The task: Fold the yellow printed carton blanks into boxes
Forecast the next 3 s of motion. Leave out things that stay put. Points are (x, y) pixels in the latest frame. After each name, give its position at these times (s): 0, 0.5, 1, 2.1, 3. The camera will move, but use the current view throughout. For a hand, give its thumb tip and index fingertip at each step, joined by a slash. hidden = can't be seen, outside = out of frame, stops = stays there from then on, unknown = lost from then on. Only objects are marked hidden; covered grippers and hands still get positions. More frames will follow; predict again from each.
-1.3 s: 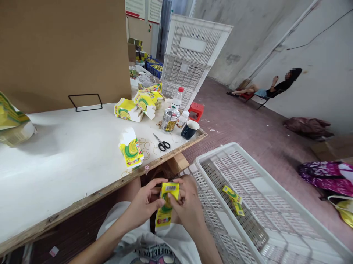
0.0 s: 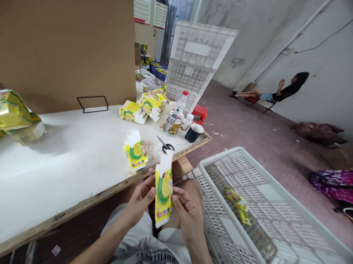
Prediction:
yellow printed carton: (163, 191) (166, 192) (169, 212) (170, 210) (216, 180)
yellow printed carton: (136, 152) (136, 152) (136, 152) (136, 152) (161, 173)
left hand: (158, 191)/(165, 175) (165, 186)/(172, 185) (168, 206)/(170, 192) (170, 204)/(170, 189) (143, 186)/(153, 181)
right hand: (174, 195)/(172, 189) (171, 196)/(169, 196) (178, 198)/(175, 196) (175, 197)/(174, 187) (174, 179)/(164, 180)

